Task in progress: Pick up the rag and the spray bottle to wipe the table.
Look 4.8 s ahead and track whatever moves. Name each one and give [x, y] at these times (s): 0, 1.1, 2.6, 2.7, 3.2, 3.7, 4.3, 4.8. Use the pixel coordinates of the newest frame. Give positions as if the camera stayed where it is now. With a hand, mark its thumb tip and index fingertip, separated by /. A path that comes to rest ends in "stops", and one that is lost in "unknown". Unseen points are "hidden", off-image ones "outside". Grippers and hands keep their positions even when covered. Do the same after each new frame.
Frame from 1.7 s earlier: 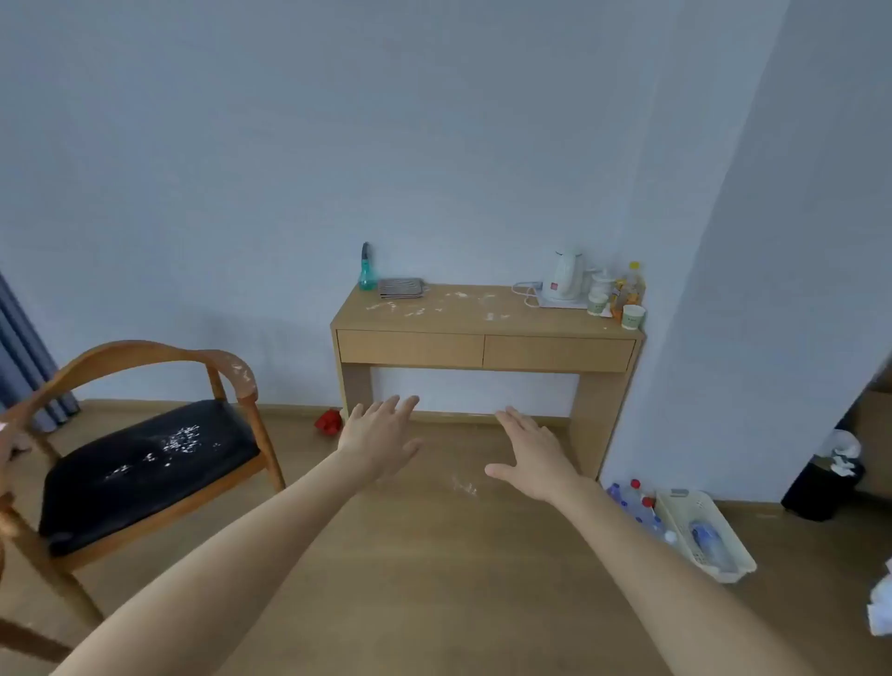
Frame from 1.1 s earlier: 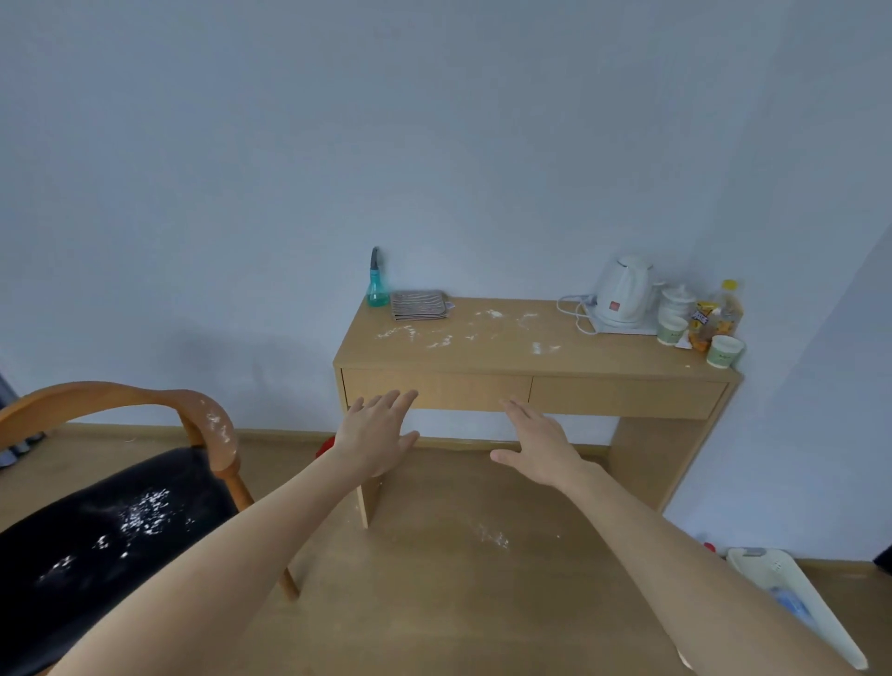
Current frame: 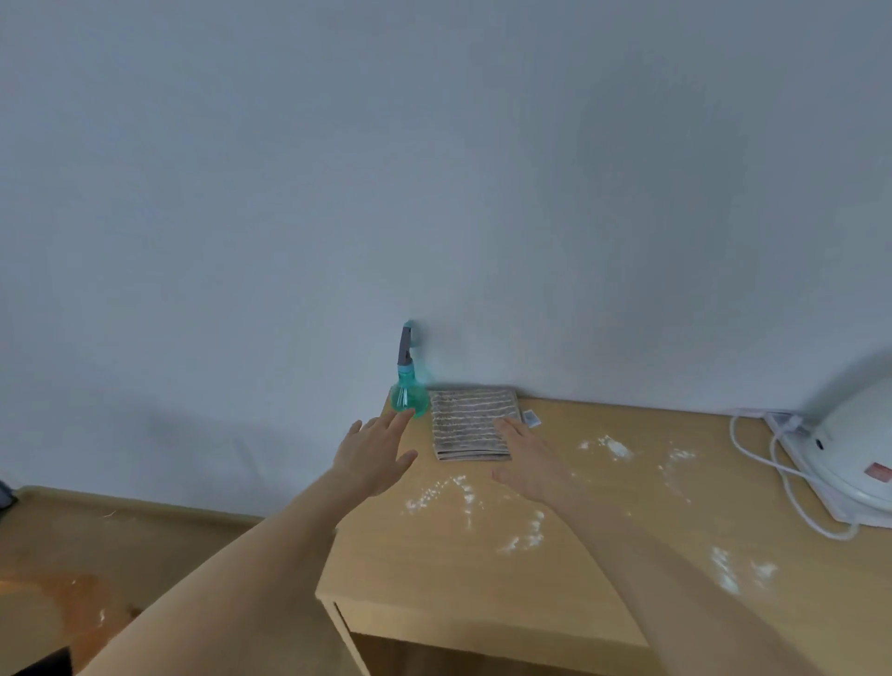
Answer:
teal spray bottle with grey trigger head: [407, 382] [409, 384] [474, 373] [498, 384] [616, 575] [644, 653] [662, 649] [663, 619]
brown and white striped rag: [474, 422] [481, 424] [564, 379] [599, 387] [868, 508] outside outside outside
left hand: [416, 445]/[410, 403] [421, 386]/[405, 342] [492, 369]/[497, 339] [513, 381]/[522, 350] [680, 539]/[682, 520] [718, 619]/[715, 595] [739, 622]/[736, 597] [741, 594]/[728, 567]
right hand: [484, 466]/[496, 410] [430, 425]/[453, 382] [582, 383]/[584, 363] [622, 390]/[621, 368] outside outside outside outside

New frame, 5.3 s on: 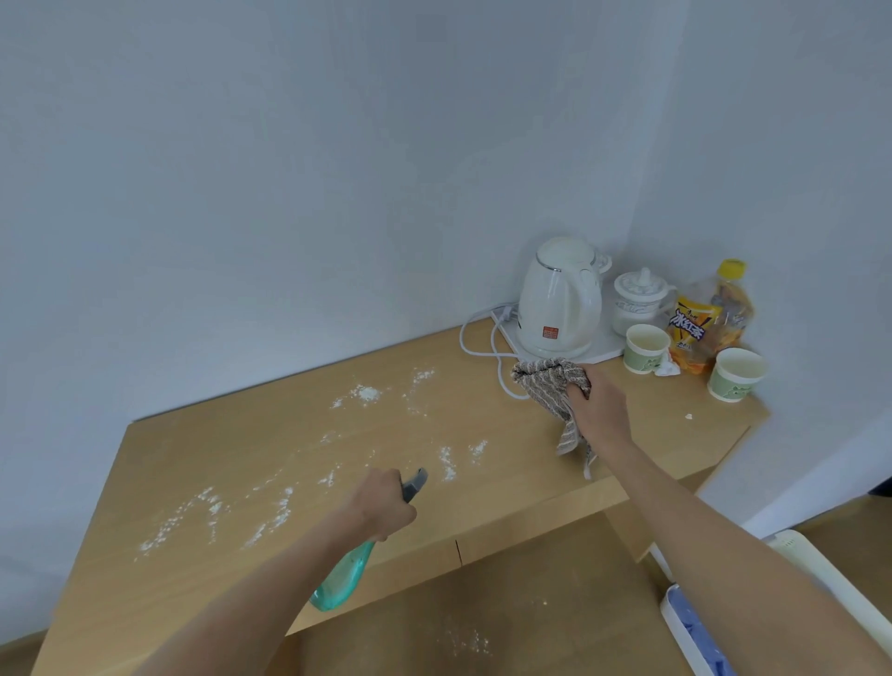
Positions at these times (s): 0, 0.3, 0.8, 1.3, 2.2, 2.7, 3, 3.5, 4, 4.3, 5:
teal spray bottle with grey trigger head: [353, 560] [343, 553] [276, 591] [189, 674] outside outside outside [321, 604] [345, 586] [264, 588] [68, 528]
brown and white striped rag: [555, 393] [548, 387] [478, 367] [392, 392] [228, 463] [202, 479] [322, 436] [539, 437] [577, 442] [459, 411] [226, 379]
left hand: [400, 508]/[396, 504] [387, 495]/[383, 491] [319, 521]/[316, 514] [238, 571]/[226, 567] outside outside [170, 614]/[158, 609] [382, 532]/[374, 523] [409, 525]/[402, 515] [316, 516]/[320, 492] [95, 460]/[109, 430]
right hand: [574, 385]/[568, 371] [567, 380]/[562, 367] [497, 358]/[491, 351] [408, 373]/[400, 369] [238, 439]/[237, 431] [208, 452]/[208, 443] [334, 417]/[332, 403] [563, 423]/[558, 408] [603, 430]/[595, 416] [477, 398]/[471, 395] [237, 360]/[237, 358]

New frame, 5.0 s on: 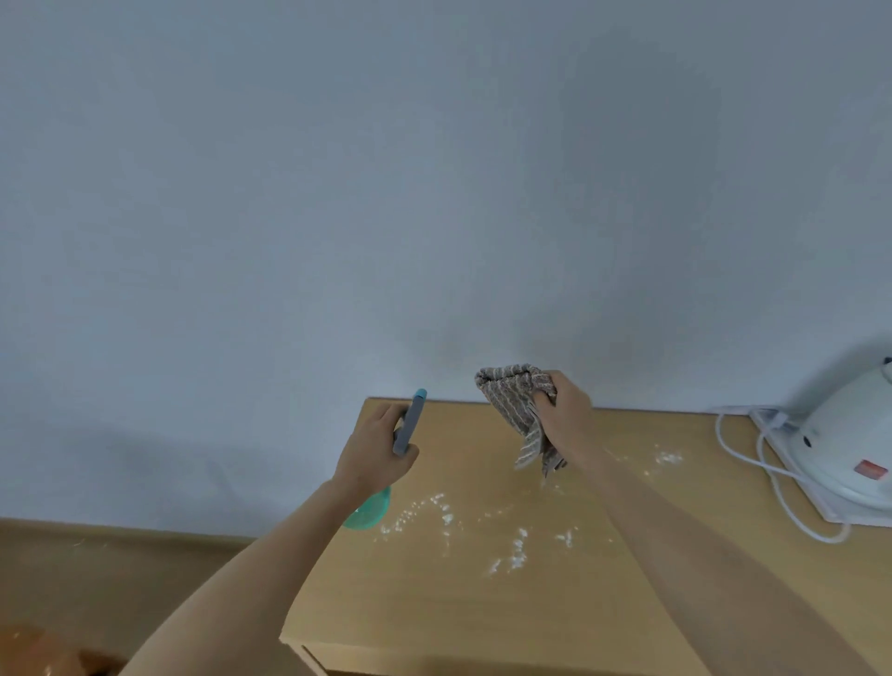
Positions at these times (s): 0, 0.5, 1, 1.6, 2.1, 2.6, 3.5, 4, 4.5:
teal spray bottle with grey trigger head: [372, 499] [428, 454] [664, 539] [686, 640] [669, 643] [682, 635] [706, 639] [703, 626] [696, 636]
brown and white striped rag: [519, 404] [582, 398] [888, 500] [882, 602] [886, 612] outside [856, 625] [881, 634] outside
left hand: [408, 444]/[412, 417] [470, 410]/[477, 393] [722, 499]/[720, 479] [740, 582]/[718, 552] [731, 589]/[713, 553] [748, 586]/[730, 552] [769, 589]/[748, 554] [757, 580]/[757, 550] [758, 589]/[735, 551]
right hand: [538, 390]/[532, 387] [606, 385]/[598, 380] outside [834, 620]/[820, 571] outside/[854, 586] [879, 603]/outside outside outside [864, 629]/[852, 566]

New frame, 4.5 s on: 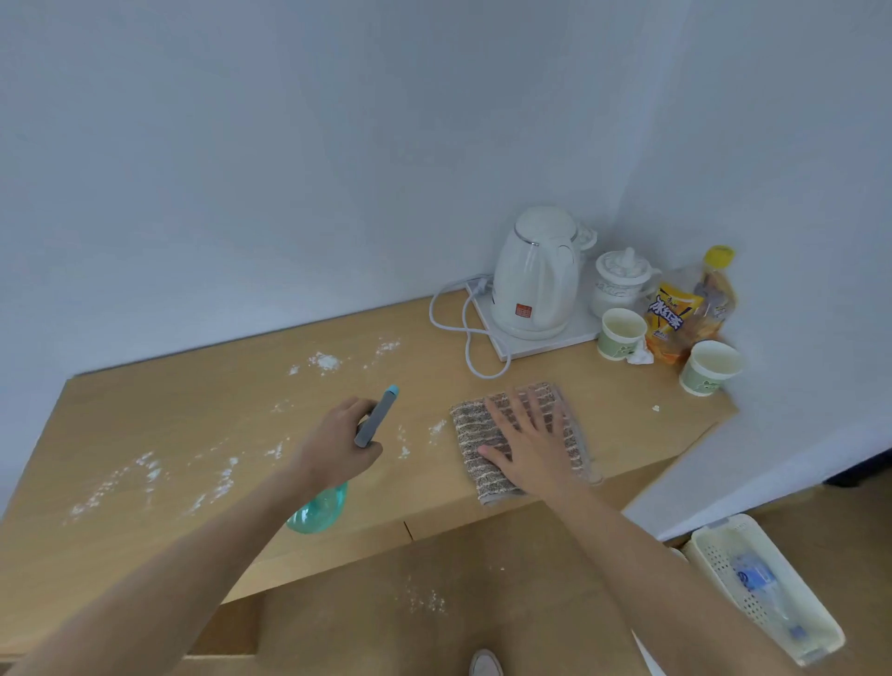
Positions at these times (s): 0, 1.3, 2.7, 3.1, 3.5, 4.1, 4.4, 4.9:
teal spray bottle with grey trigger head: [323, 499] outside outside outside outside [109, 596] [128, 571] [39, 619]
brown and white striped rag: [520, 442] [287, 488] [10, 573] [43, 561] [225, 505] [385, 462] [423, 450] [363, 467]
left hand: [371, 443]/[380, 416] [53, 589]/[65, 548] outside outside outside/[4, 541] [165, 518]/[187, 488] [190, 497]/[203, 471] [105, 532]/[117, 507]
right hand: [480, 440]/[490, 394] [230, 492]/[256, 441] outside outside/[22, 513] [170, 507]/[204, 457] [347, 454]/[361, 416] [386, 441]/[400, 406] [322, 451]/[347, 416]

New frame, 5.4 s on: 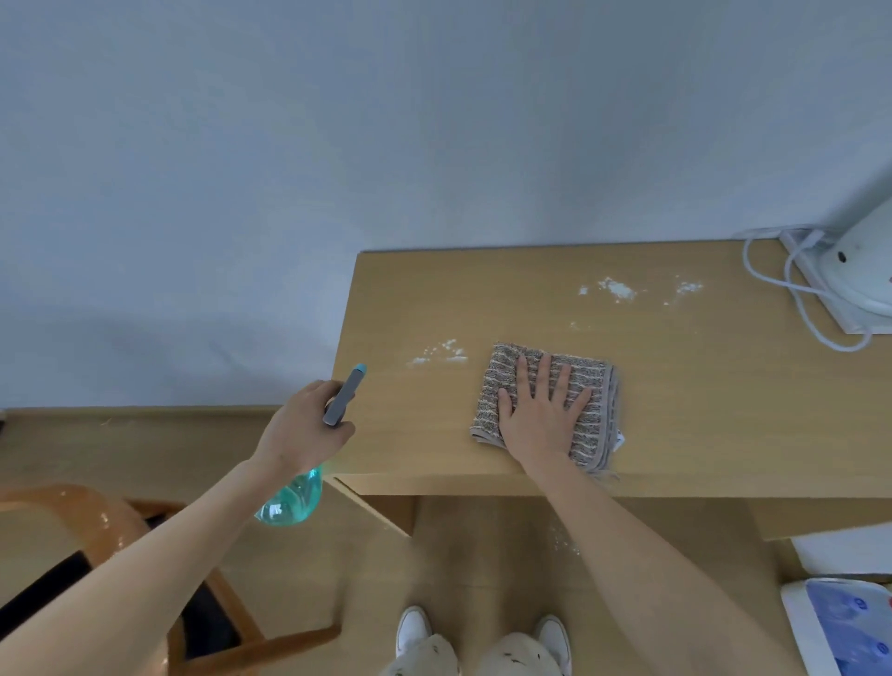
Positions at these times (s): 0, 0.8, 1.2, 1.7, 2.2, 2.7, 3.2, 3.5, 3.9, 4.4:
teal spray bottle with grey trigger head: [295, 489] [181, 505] [298, 462] [515, 461] [572, 399] [601, 390] [535, 453] [419, 469] [279, 475] [205, 529]
brown and white striped rag: [546, 407] [382, 407] [491, 419] [714, 427] [802, 413] [785, 348] [657, 345] [575, 346] [465, 350] [366, 354]
left hand: [345, 424]/[352, 401] [229, 435]/[232, 423] [341, 396]/[348, 375] [563, 401]/[565, 380] [617, 352]/[624, 337] [623, 334]/[629, 316] [539, 381]/[537, 361] [436, 394]/[432, 372] [307, 403]/[306, 386] [231, 449]/[229, 431]
right hand: [505, 386]/[528, 352] [335, 402]/[353, 363] [450, 417]/[455, 381] [685, 422]/[665, 377] [768, 394]/[753, 360] [746, 336]/[746, 306] [618, 339]/[621, 306] [535, 341]/[540, 308] [425, 345]/[436, 312] [322, 353]/[333, 319]

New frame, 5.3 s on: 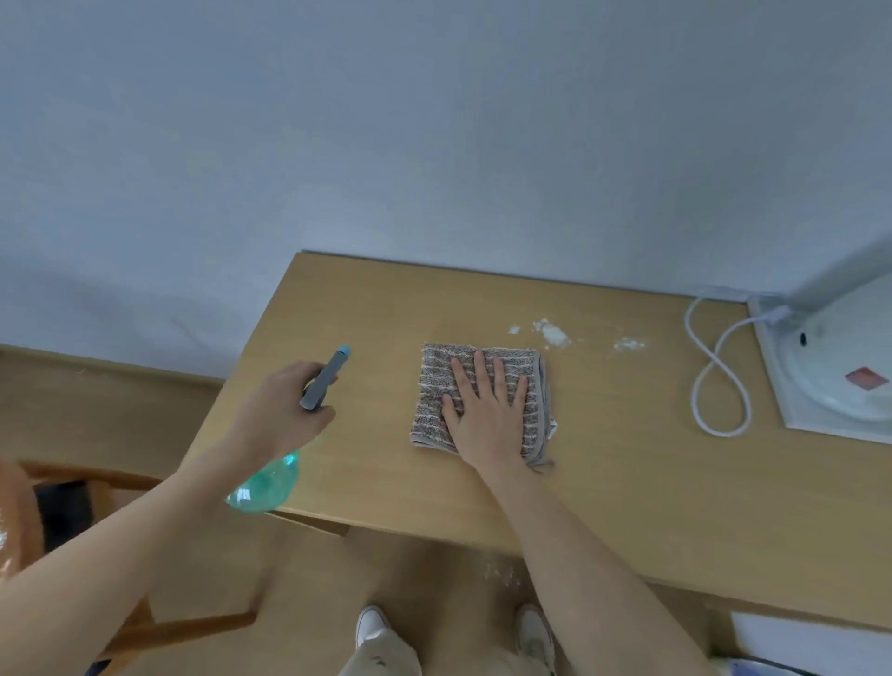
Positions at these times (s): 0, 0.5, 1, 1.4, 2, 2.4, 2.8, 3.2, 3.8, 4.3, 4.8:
teal spray bottle with grey trigger head: [270, 474] [465, 454] [519, 425] [467, 417] [392, 434] [247, 421] [110, 431] [47, 432] [128, 415] [303, 389] [461, 367]
brown and white striped rag: [481, 404] [648, 427] [710, 417] [693, 372] [597, 343] [488, 325] [360, 308] [291, 300] [371, 313] [518, 338] [671, 360]
left hand: [320, 407]/[333, 385] [508, 393]/[519, 368] [558, 372]/[568, 354] [500, 358]/[513, 337] [422, 371]/[435, 349] [282, 358]/[293, 339] [153, 364]/[158, 349] [96, 359]/[103, 336] [175, 351]/[178, 340] [344, 329]/[358, 308] [501, 316]/[514, 298]
right hand: [445, 392]/[459, 353] [618, 417]/[617, 375] [683, 405]/[672, 363] [661, 359]/[670, 325] [560, 329]/[576, 299] [450, 313]/[468, 284] [322, 301]/[339, 271] [245, 295]/[263, 268] [343, 307]/[353, 276] [490, 326]/[501, 296] [651, 345]/[656, 317]

